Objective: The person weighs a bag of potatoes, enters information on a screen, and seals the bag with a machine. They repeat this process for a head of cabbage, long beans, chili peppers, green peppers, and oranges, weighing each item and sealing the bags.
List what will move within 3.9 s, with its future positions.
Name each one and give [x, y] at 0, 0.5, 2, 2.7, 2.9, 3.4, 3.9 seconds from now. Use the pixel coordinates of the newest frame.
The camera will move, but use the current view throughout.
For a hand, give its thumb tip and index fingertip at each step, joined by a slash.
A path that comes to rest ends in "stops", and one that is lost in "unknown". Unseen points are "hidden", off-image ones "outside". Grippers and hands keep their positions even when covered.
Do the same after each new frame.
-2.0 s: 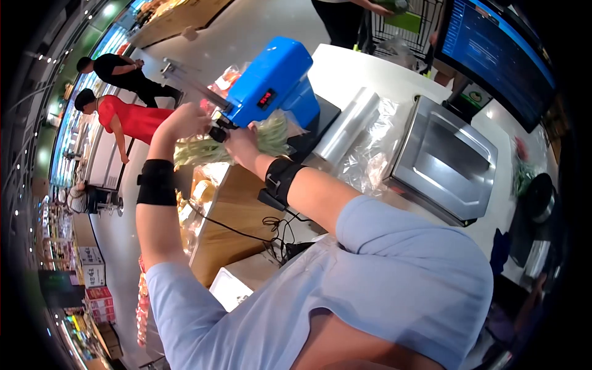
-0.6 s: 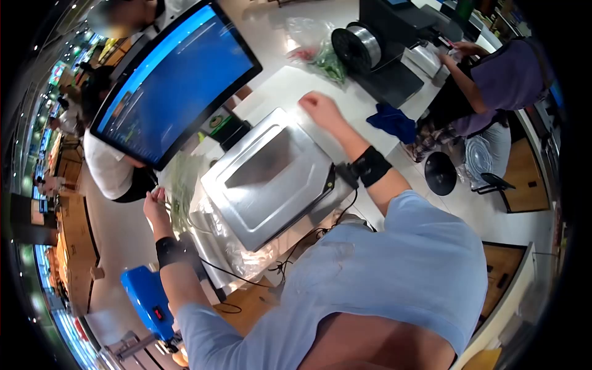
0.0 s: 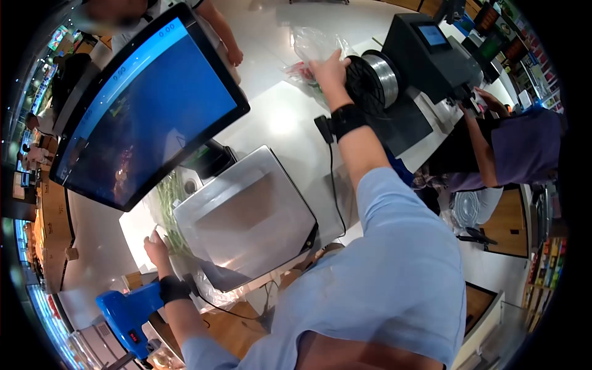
clear bag of red chili peppers: [305, 63] [304, 62] [271, 242] [237, 230] stops
left hand: [155, 230]/[152, 236] [154, 242]/[145, 247] [271, 277]/[258, 243] [131, 260]/[118, 255] [119, 234]/[107, 231] [112, 203]/[99, 200] [167, 269]/[164, 258]
right hand: [315, 58]/[339, 53] [306, 62]/[315, 51] [204, 280]/[201, 270] [327, 179]/[337, 185] [332, 205]/[340, 211] [331, 206]/[338, 211] [344, 208]/[344, 208]

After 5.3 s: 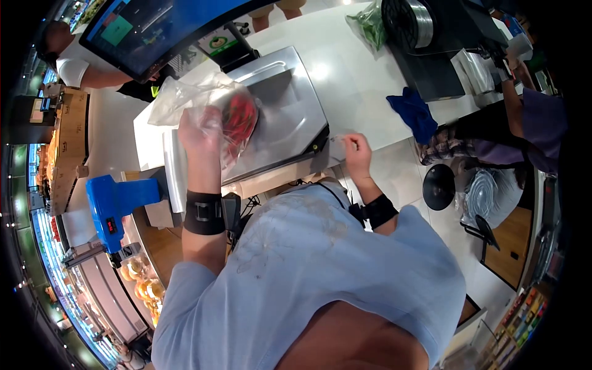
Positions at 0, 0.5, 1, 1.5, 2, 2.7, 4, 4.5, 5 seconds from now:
clear bag of red chili peppers: [231, 117] [224, 100] [210, 106] [191, 186] [148, 222] [141, 277] [125, 270] [109, 223] [164, 103]
white price label: [337, 145] [259, 96] [251, 97] [214, 217] hidden hidden hidden hidden hidden
left hand: [185, 109]/[195, 103] [159, 92]/[167, 87] [132, 126]/[153, 104] [112, 152]/[120, 121] [135, 247]/[95, 229] [129, 276]/[126, 277] [109, 260]/[111, 264] [89, 208]/[98, 213] [138, 94]/[146, 97]
right hand: [346, 136]/[347, 136] [260, 96]/[263, 76] [237, 98]/[281, 22] [198, 167]/[175, 109] [124, 172]/[130, 194] [130, 279]/[131, 275] [130, 258]/[133, 259] [114, 217]/[111, 203] [298, 40]/[301, 46]

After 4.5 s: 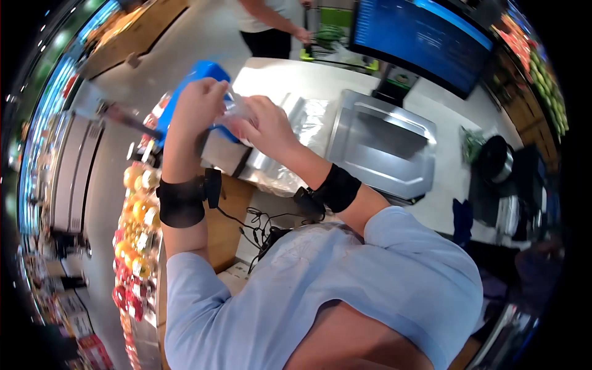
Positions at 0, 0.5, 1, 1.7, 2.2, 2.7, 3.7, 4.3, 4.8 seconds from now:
clear bag of red chili peppers: [236, 118] [326, 76] [341, 85] [384, 77] hidden hidden hidden hidden hidden
clear bag of green peppers: [473, 144] [473, 144] [473, 144] [468, 134] [476, 141] [434, 146] [383, 143] stops
left hand: [227, 82]/[224, 97] [316, 48]/[316, 56] [324, 85]/[302, 75] [388, 135]/[385, 122] [435, 152]/[433, 138] [429, 116]/[419, 101] [367, 99]/[360, 89] [388, 40]/[384, 28] [322, 97]/[322, 84]
right hand: [242, 118]/[248, 104] [461, 134]/[456, 137] [482, 118]/[486, 122] [481, 120]/[484, 126] [501, 138]/[499, 136] [473, 139]/[473, 135] [404, 184]/[406, 189] [408, 179]/[408, 182] [462, 194]/[456, 201]

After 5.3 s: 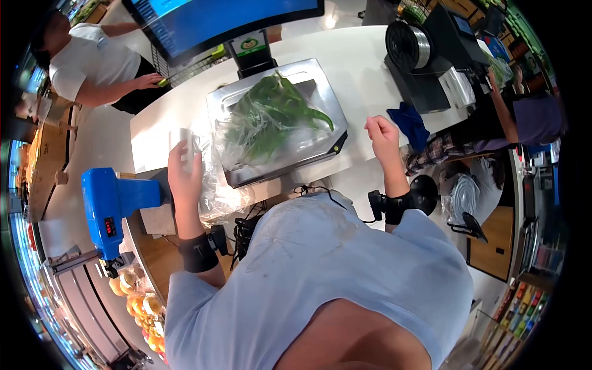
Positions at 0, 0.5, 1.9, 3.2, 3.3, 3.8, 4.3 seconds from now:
clear bag of green peppers: [268, 118] [268, 118] [215, 144] [235, 156] [243, 153] [244, 142] [253, 158]
white price label: hidden hidden hidden [355, 151] [375, 126] [268, 132] [294, 153]
left hand: [197, 152]/[186, 139] [207, 136]/[208, 133] [101, 141]/[90, 135] [94, 141]/[97, 141] [99, 132]/[105, 140] [97, 140]/[107, 157] [93, 153]/[105, 178]
right hand: [368, 117]/[367, 128] [361, 121]/[361, 127] [358, 145]/[358, 143] [362, 139]/[362, 139] [369, 126]/[369, 123] [269, 139]/[274, 112] [260, 96]/[295, 29]

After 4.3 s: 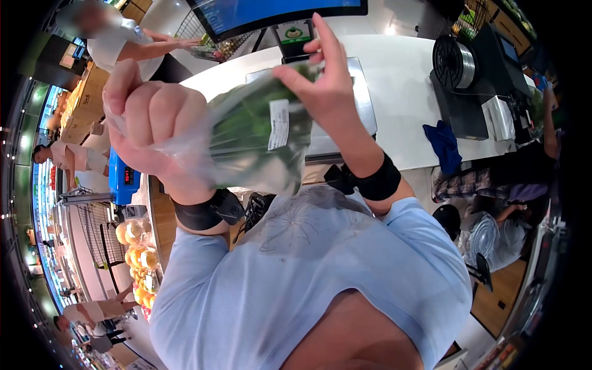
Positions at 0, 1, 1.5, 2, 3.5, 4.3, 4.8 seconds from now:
clear bag of green peppers: [254, 129] [195, 213] [178, 224] [147, 245] [132, 218] [137, 212] [162, 100]
left hand: [109, 92]/[113, 111] [177, 162]/[175, 162] [157, 196]/[143, 181] [163, 244]/[131, 210] [111, 210]/[110, 218] [107, 176]/[111, 183] [142, 67]/[150, 74]
right hand: [276, 76]/[319, 18] [184, 156]/[184, 163] [157, 201]/[157, 206] [144, 232]/[148, 234] [128, 215]/[132, 211] [129, 189]/[132, 175] [193, 105]/[196, 101]

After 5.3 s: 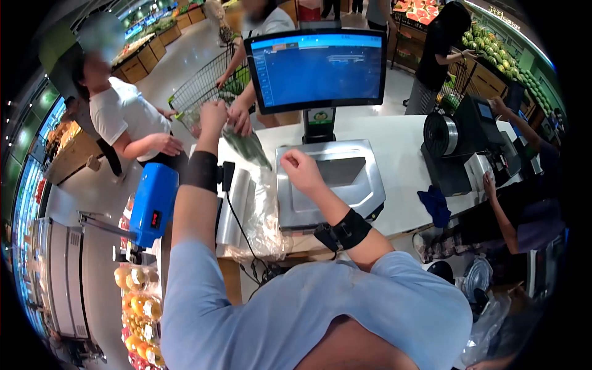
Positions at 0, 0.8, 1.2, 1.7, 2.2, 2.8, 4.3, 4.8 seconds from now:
clear bag of green peppers: [244, 144] [211, 94] [211, 94] hidden hidden hidden hidden hidden
left hand: [223, 99]/[224, 108] [318, 185]/[318, 193] [338, 209]/[341, 217] [365, 213]/[366, 221] [386, 212]/[389, 217] [381, 204]/[385, 208] [355, 217]/[361, 219] [332, 216]/[337, 218]
right hand: [282, 157]/[283, 157] [319, 186]/[318, 187] [343, 208]/[336, 211] [369, 212]/[363, 215] [390, 209]/[384, 213] [487, 214]/[489, 209] [561, 212]/[557, 205] [416, 216]/[420, 209]

